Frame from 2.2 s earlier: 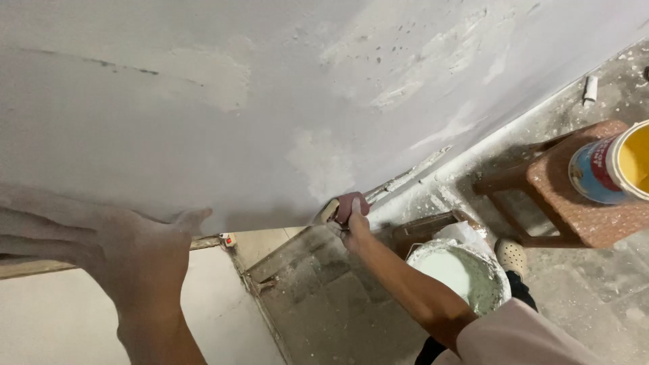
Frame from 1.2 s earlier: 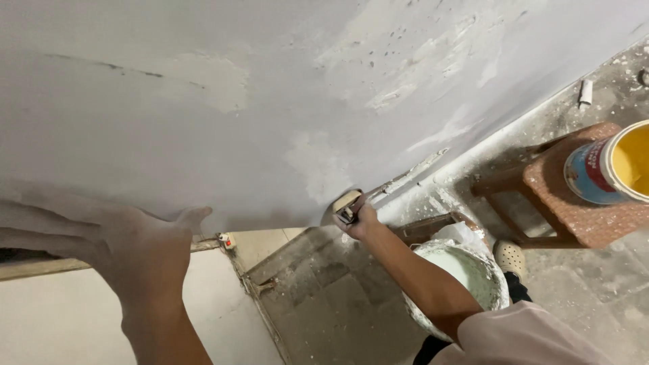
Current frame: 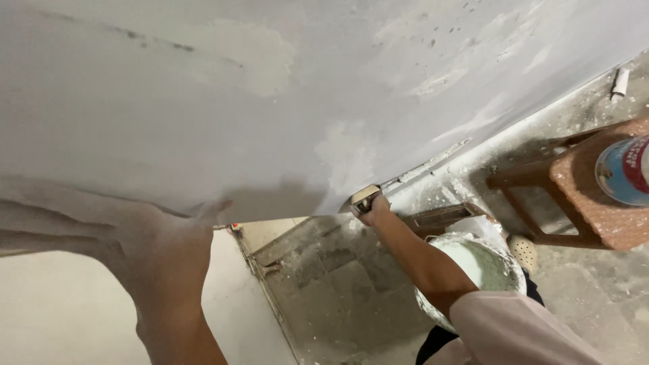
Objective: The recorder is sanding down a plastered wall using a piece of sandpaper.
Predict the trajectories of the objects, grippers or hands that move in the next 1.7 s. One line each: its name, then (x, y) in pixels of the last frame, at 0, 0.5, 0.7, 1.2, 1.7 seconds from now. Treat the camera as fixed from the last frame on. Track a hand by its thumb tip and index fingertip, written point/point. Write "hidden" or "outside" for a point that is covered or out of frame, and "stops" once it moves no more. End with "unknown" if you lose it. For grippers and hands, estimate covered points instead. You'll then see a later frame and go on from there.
maroon sandpaper wrapped around a sanding block: (365, 199) (367, 206) (368, 217) (384, 211) (357, 203)
left hand: (225, 211)/(81, 198) (225, 214)/(130, 201) (233, 211)/(88, 201) (234, 202)/(54, 190) (226, 207)/(70, 194)
right hand: (378, 193)/(364, 192) (378, 198)/(367, 197) (380, 201)/(368, 201) (393, 199)/(381, 198) (371, 188)/(363, 191)

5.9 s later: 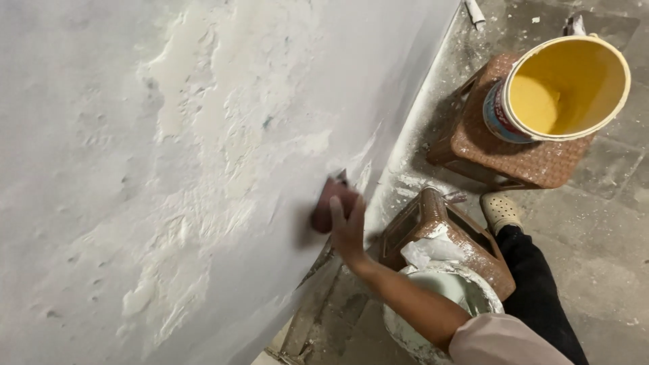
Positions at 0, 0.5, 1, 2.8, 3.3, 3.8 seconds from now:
maroon sandpaper wrapped around a sanding block: (333, 204) (367, 175) (379, 161) outside hidden outside
right hand: (339, 189)/(347, 180) (372, 163)/(363, 164) (385, 148)/(377, 153) outside unknown

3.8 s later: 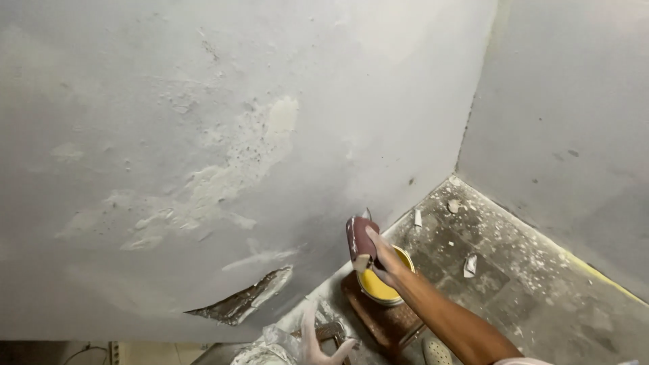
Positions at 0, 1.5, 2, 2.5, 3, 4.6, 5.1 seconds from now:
maroon sandpaper wrapped around a sanding block: (362, 241) outside outside outside outside outside outside
left hand: (357, 339)/(314, 299) outside unknown
right hand: (369, 229)/(360, 230) outside outside outside/(638, 164) outside outside outside

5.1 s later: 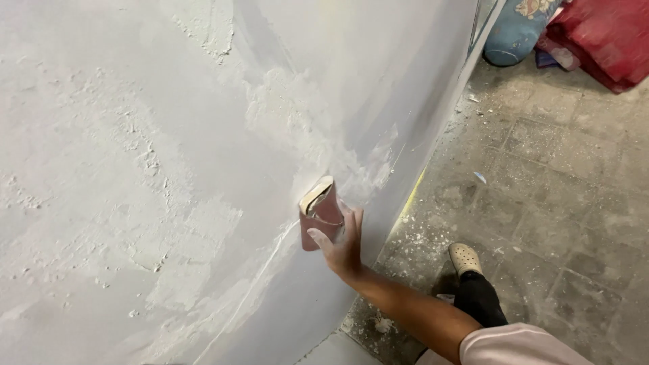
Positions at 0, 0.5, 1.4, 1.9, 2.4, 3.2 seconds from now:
maroon sandpaper wrapped around a sanding block: (320, 214) (308, 230) (309, 233) (291, 274) (293, 281) (306, 260)
right hand: (316, 223)/(341, 197) (308, 246)/(324, 219) (305, 249)/(329, 220) (294, 285)/(315, 249) (291, 298)/(309, 260) (298, 281)/(319, 249)

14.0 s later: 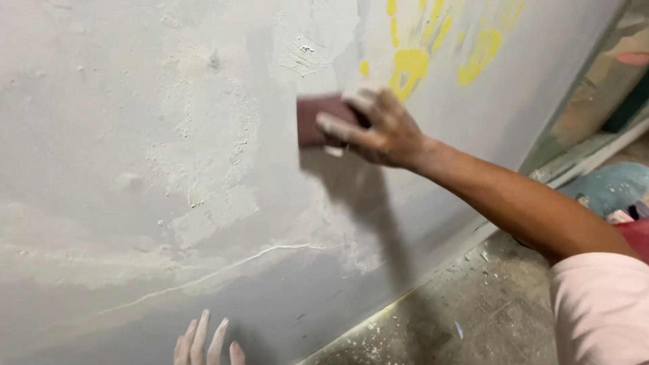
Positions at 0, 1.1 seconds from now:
maroon sandpaper wrapped around a sanding block: (329, 121) (338, 207)
right hand: (333, 144)/(322, 132) (346, 215)/(332, 209)

